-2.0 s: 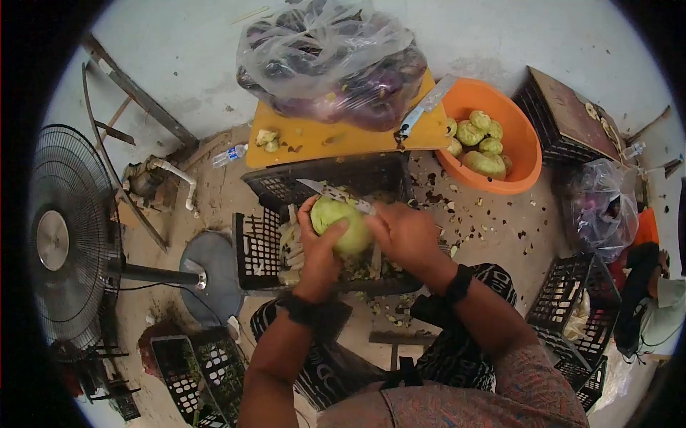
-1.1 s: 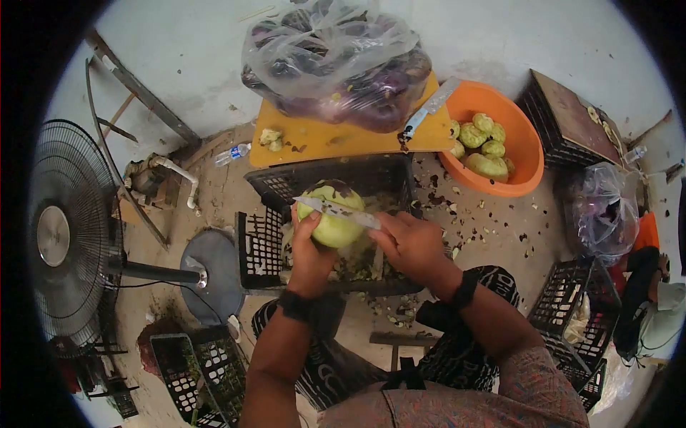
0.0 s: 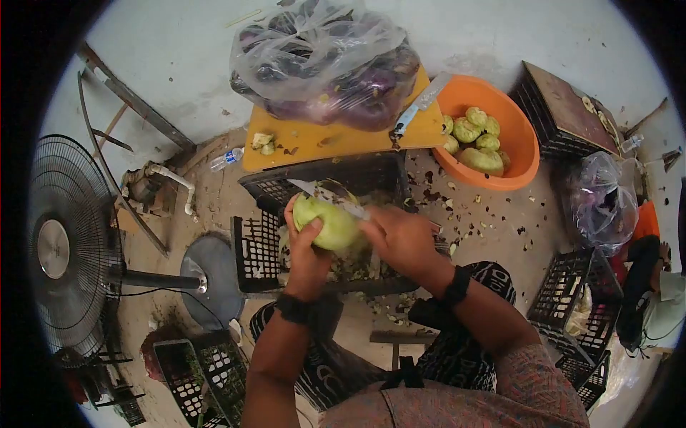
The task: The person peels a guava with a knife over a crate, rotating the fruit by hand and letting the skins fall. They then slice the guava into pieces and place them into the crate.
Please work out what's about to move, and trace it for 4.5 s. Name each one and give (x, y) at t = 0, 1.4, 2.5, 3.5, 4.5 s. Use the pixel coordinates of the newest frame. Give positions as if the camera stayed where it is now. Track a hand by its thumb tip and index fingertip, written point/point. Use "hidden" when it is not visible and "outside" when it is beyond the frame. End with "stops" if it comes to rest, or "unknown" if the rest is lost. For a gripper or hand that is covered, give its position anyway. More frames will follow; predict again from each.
partly peeled round green fruit with dark purple skin: (327, 216) (326, 215) (319, 216) (334, 232) (342, 237)
small pointed paring knife: (339, 201) (339, 211) (346, 219) (341, 219) (349, 203)
left hand: (315, 222)/(302, 195) (296, 214)/(320, 194) (276, 209)/(308, 190) (290, 210)/(327, 202) (301, 215)/(334, 205)
right hand: (361, 227)/(373, 222) (364, 232)/(373, 221) (373, 238)/(380, 225) (372, 239)/(379, 222) (374, 225)/(381, 211)

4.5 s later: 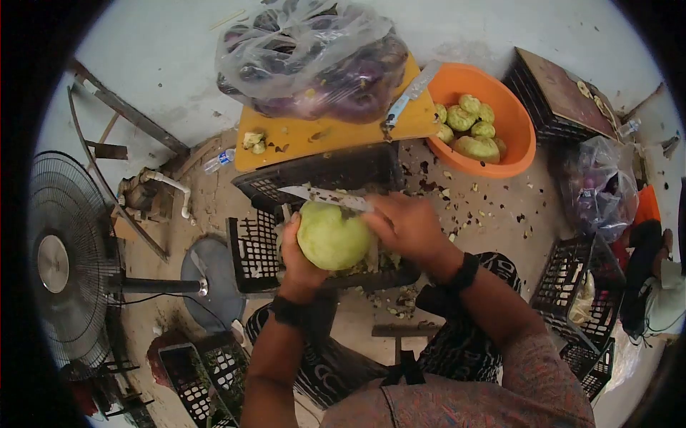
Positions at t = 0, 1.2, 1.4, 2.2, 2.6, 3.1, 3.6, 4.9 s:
partly peeled round green fruit with dark purple skin: (333, 233) (320, 211) (294, 213) (344, 210) (333, 209) (356, 210) (364, 206) (360, 212)
small pointed paring knife: (338, 199) (333, 190) (324, 231) (346, 164) (361, 167) (399, 149) (401, 156) (386, 164)
left hand: (291, 213)/(325, 201) (282, 205)/(310, 187) (260, 214)/(288, 193) (307, 203)/(336, 189) (299, 201)/(329, 186) (321, 198)/(348, 184) (326, 187)/(353, 176) (322, 192)/(330, 185)
right hand: (364, 220)/(371, 205) (362, 218)/(363, 207) (360, 249)/(358, 236) (351, 209)/(371, 186) (351, 204)/(372, 187) (386, 184)/(394, 191) (391, 181)/(397, 192) (389, 184)/(382, 198)

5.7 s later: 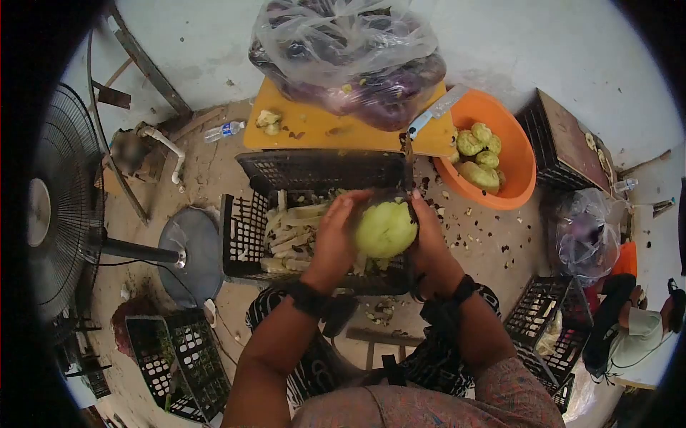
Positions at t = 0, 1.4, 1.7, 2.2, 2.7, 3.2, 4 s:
partly peeled round green fruit with dark purple skin: (385, 224) (379, 218) (369, 211) (370, 216) (359, 203) (368, 202) (363, 199)
small pointed paring knife: (409, 173) (424, 160) (405, 170) (398, 180) (367, 213) (380, 218) (380, 209)
left hand: (351, 201)/(364, 194) (359, 205)/(363, 190) (334, 196)/(368, 189) (362, 216)/(355, 189) (353, 214)/(345, 187) (369, 221)/(351, 176) (360, 212)/(349, 181)
right hand: (413, 193)/(392, 198) (409, 194)/(405, 194) (398, 194)/(394, 195) (392, 202)/(399, 190) (399, 235)/(397, 213) (408, 240)/(410, 218) (404, 229)/(408, 209)

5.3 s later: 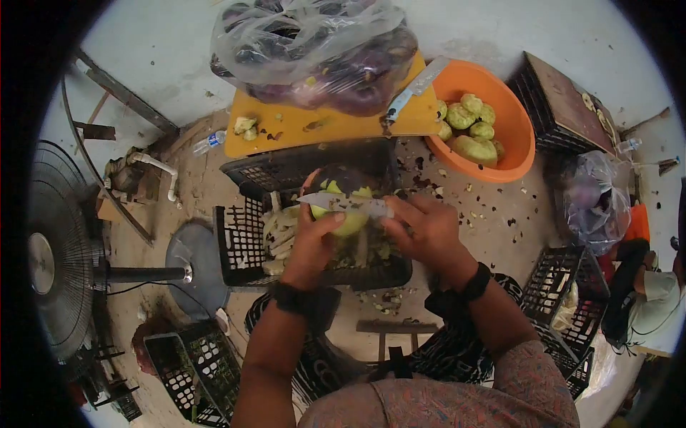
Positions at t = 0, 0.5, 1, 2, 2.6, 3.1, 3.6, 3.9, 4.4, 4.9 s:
partly peeled round green fruit with dark purple skin: (340, 201) (347, 205) (344, 200) (352, 207) (342, 204) (356, 215) (361, 214) (349, 206) (352, 208) (356, 212)
left hand: (339, 212)/(326, 175) (349, 223)/(327, 177) (336, 216)/(332, 187) (346, 218)/(342, 185) (332, 211)/(333, 183) (348, 229)/(337, 183) (359, 224)/(347, 184) (348, 214)/(334, 177) (355, 222)/(334, 175) (358, 225)/(340, 176)

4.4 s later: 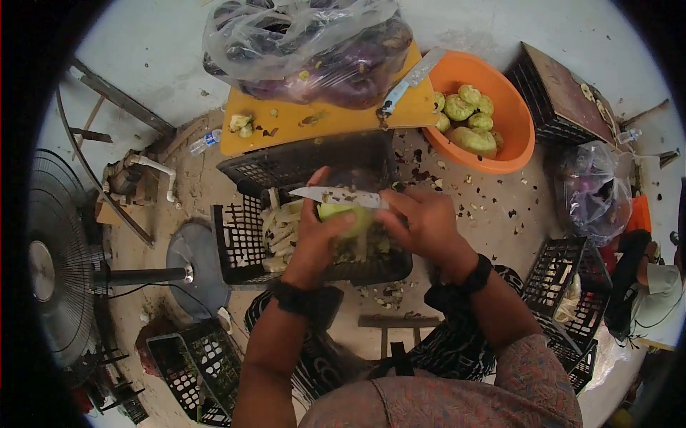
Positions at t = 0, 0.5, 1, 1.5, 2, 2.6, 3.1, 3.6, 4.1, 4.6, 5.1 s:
left hand: (351, 216)/(329, 169) (354, 220)/(335, 170) (335, 208)/(328, 175) (351, 218)/(333, 175) (336, 209)/(326, 173) (353, 221)/(339, 179) (355, 221)/(335, 176) (352, 218)/(332, 175) (356, 220)/(337, 176) (363, 224)/(340, 178) (360, 220)/(336, 177)

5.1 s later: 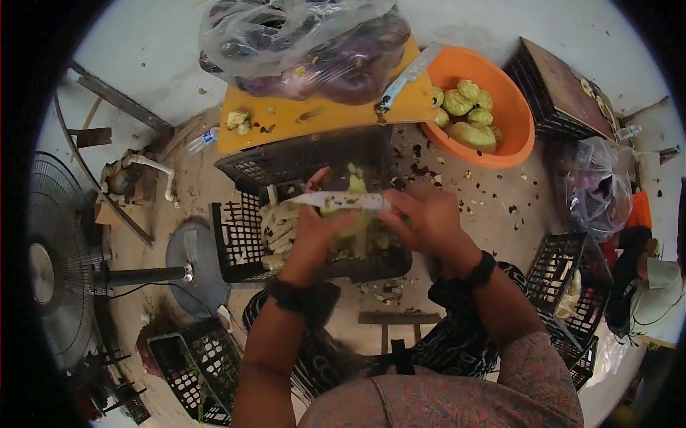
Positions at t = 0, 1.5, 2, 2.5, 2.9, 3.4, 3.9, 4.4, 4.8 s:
partly peeled round green fruit with dark purple skin: (348, 199) (348, 201) (351, 204) (350, 201) (352, 201) (354, 201) (354, 203) (353, 202) (358, 211)

